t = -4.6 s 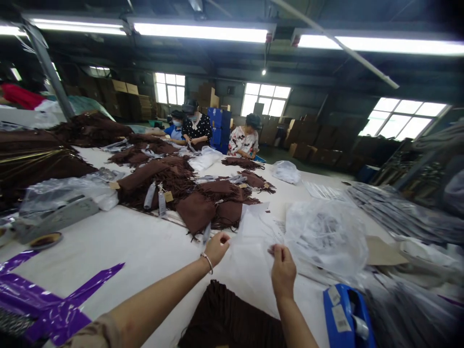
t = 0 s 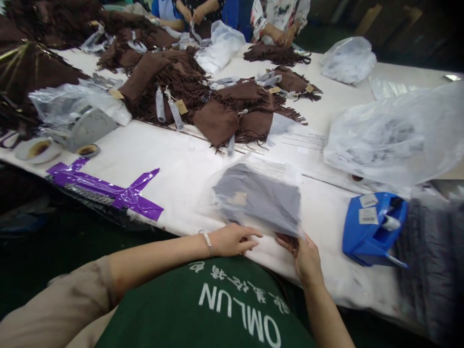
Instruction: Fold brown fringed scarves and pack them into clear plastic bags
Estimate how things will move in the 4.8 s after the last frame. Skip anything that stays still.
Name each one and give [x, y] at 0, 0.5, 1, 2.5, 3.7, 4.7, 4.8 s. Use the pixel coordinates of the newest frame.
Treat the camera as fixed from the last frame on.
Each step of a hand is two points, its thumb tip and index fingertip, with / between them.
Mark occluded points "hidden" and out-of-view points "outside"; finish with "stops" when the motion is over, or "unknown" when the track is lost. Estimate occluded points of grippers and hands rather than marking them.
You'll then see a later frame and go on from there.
left hand: [256, 244]/[261, 239] [289, 226]/[282, 222] [279, 232]/[281, 222] [192, 212]/[209, 195] [230, 196]/[237, 189] [193, 212]/[208, 192] [191, 210]/[208, 194]
right hand: [297, 230]/[287, 226] [300, 237]/[288, 230] [294, 251]/[275, 251] [234, 200]/[228, 189] [257, 238]/[251, 232] [224, 217]/[220, 207] [231, 208]/[223, 200]

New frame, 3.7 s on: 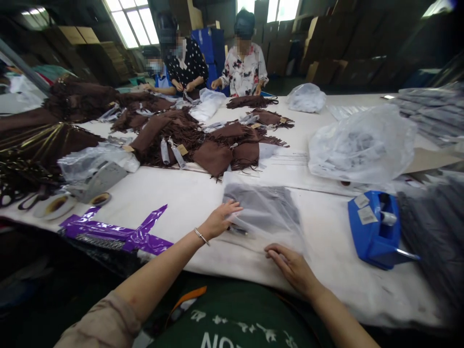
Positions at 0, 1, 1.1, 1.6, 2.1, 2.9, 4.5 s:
brown fringed scarf: [261, 210] [259, 212] [258, 212] [254, 219] [254, 219] [263, 215] hidden
clear plastic bag: [261, 217] [261, 223] [260, 223] [254, 235] [258, 237] [262, 234] [266, 230]
left hand: [238, 216]/[243, 209] [206, 239]/[218, 216] [204, 237]/[218, 218] [194, 254]/[212, 238] [206, 257]/[224, 243] [242, 241]/[244, 241] [240, 242]/[248, 241]
right hand: [272, 253]/[265, 249] [236, 240]/[231, 229] [241, 229]/[233, 222] [271, 272]/[261, 256] [293, 292]/[290, 269] [310, 278]/[286, 262] unknown

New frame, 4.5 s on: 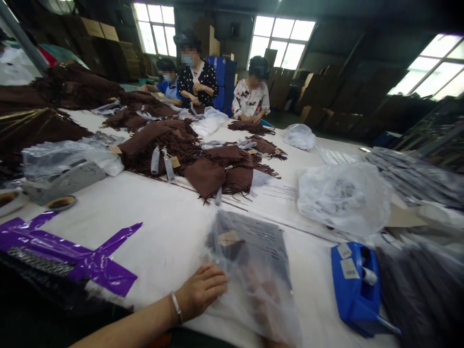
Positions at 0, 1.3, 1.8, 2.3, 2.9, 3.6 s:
brown fringed scarf: hidden [246, 232] [246, 232] [251, 242] [249, 245] [249, 245]
clear plastic bag: [250, 276] hidden [248, 263] [251, 255] [248, 267] [246, 263]

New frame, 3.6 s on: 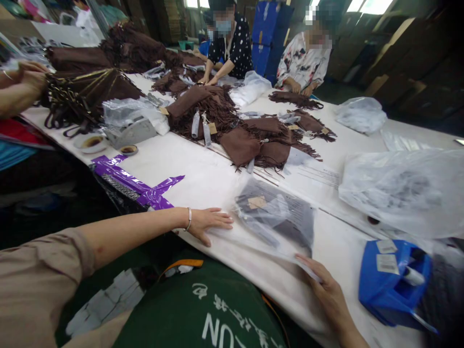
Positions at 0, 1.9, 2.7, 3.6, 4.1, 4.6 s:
brown fringed scarf: [276, 213] [268, 222] [270, 224] [268, 228] stops
clear plastic bag: [272, 224] [272, 229] [270, 229] [267, 233] [263, 232] [263, 231]
left hand: [212, 244]/[234, 229] [261, 225]/[257, 224] [259, 225]/[256, 224] [258, 227]/[256, 224] [236, 215]/[232, 213] [236, 214]/[232, 214]
right hand: [306, 275]/[299, 261] [443, 321]/[421, 308] [420, 335]/outside [286, 233]/[301, 211] [257, 218]/[260, 224] [252, 205]/[260, 203]

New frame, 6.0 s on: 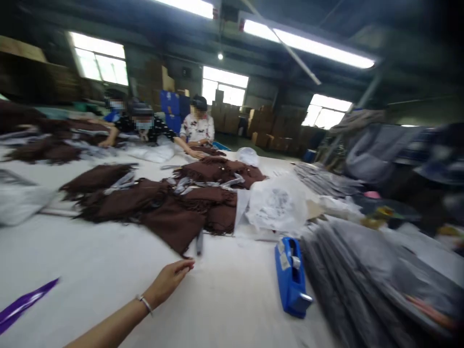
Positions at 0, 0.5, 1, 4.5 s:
brown fringed scarf: [176, 224] [176, 224] [170, 218] [203, 273]
left hand: [190, 268]/[195, 263] [185, 251]/[191, 237] [188, 232]/[201, 222] [186, 261]/[196, 260]

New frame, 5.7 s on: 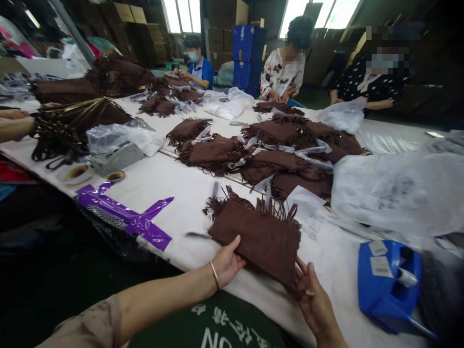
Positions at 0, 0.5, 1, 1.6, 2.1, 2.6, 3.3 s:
brown fringed scarf: [257, 237] [257, 251] [257, 253] [250, 221] [250, 221] [250, 221] [261, 243]
clear plastic bag: [310, 222] [305, 217] [300, 193] [295, 168] [296, 167] [308, 165] [295, 198]
brown fringed scarf: [279, 161] [279, 161] [279, 161] [279, 154] [278, 156] [280, 158] [270, 168]
left hand: [240, 232]/[243, 230] [239, 253]/[243, 251] [243, 257]/[251, 268] [271, 167]/[274, 162] [268, 147]/[269, 145] [271, 172]/[277, 169] [242, 261]/[251, 255]
right hand: [311, 263]/[293, 253] [304, 210]/[305, 215] unknown

